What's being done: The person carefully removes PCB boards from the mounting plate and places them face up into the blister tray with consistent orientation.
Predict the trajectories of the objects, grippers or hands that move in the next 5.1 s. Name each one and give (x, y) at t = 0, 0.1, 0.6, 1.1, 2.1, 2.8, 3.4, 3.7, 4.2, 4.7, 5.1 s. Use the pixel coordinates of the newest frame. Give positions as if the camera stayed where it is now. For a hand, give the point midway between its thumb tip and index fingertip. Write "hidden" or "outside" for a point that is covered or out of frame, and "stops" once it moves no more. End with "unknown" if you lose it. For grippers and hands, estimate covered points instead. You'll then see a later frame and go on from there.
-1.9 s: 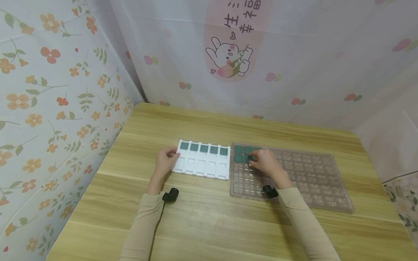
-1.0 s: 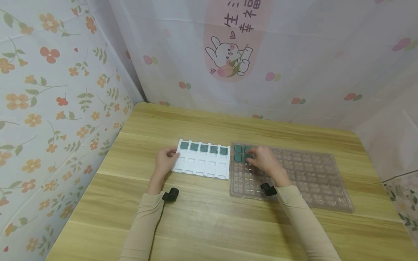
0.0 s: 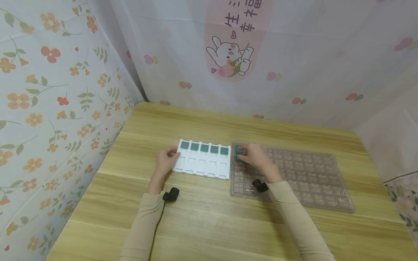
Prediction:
small green PCB board: (224, 151) (224, 151) (224, 151) (224, 151) (224, 151) (224, 150) (224, 150) (225, 150) (228, 151) (233, 151) (240, 152)
right hand: (240, 154) (239, 153) (234, 151) (230, 150) (227, 151) (226, 151) (227, 151) (228, 151) (231, 152) (235, 153) (242, 153)

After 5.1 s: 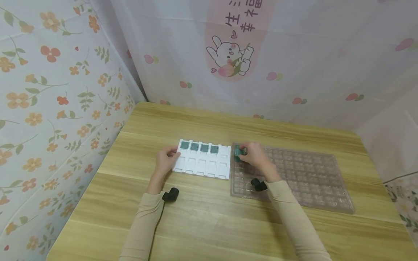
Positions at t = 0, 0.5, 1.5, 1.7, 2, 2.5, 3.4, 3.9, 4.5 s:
small green PCB board: (240, 152) (246, 153) (256, 157) (257, 158) stops
right hand: (242, 154) (250, 154) (261, 159) (261, 160) (262, 161) (262, 160) (261, 159) (250, 155) (235, 152)

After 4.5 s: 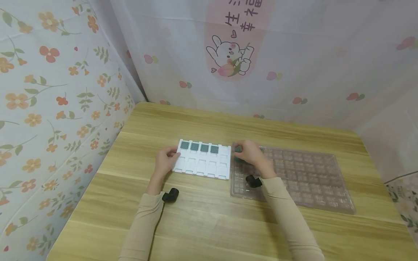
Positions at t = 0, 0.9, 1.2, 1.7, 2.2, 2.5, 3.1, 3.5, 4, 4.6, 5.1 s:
small green PCB board: (214, 149) (214, 149) (214, 149) (214, 149) (214, 149) (215, 149) (220, 151) (224, 154) (230, 156) (236, 162) (239, 165)
right hand: (235, 152) (222, 150) (218, 150) (217, 150) (217, 150) (217, 150) (222, 152) (227, 154) (233, 158) (240, 164) (243, 167)

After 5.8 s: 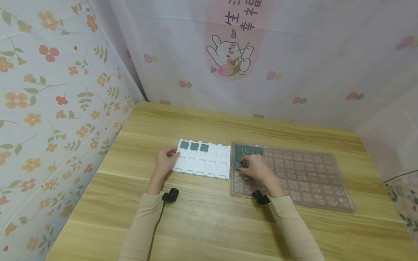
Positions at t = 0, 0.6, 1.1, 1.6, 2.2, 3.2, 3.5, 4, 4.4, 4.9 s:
right hand: (242, 167) (242, 167) (238, 162) (230, 156) (220, 151) (207, 148) stops

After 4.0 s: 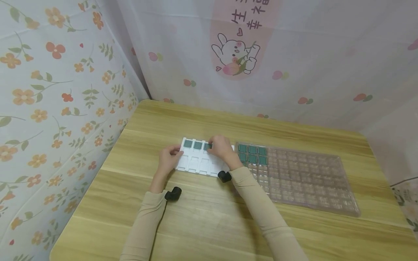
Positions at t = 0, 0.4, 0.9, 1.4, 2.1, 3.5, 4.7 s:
small green PCB board: (208, 146) (207, 146) (208, 147) (211, 149) (215, 152) (230, 158) (247, 164)
right hand: (210, 147) (210, 147) (210, 147) (214, 149) (218, 152) (234, 159) (251, 166)

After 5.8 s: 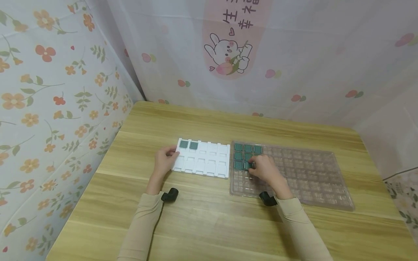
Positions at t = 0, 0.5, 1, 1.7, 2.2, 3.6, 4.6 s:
right hand: (252, 167) (252, 167) (251, 166) (239, 160) (229, 154) (208, 149) (199, 146)

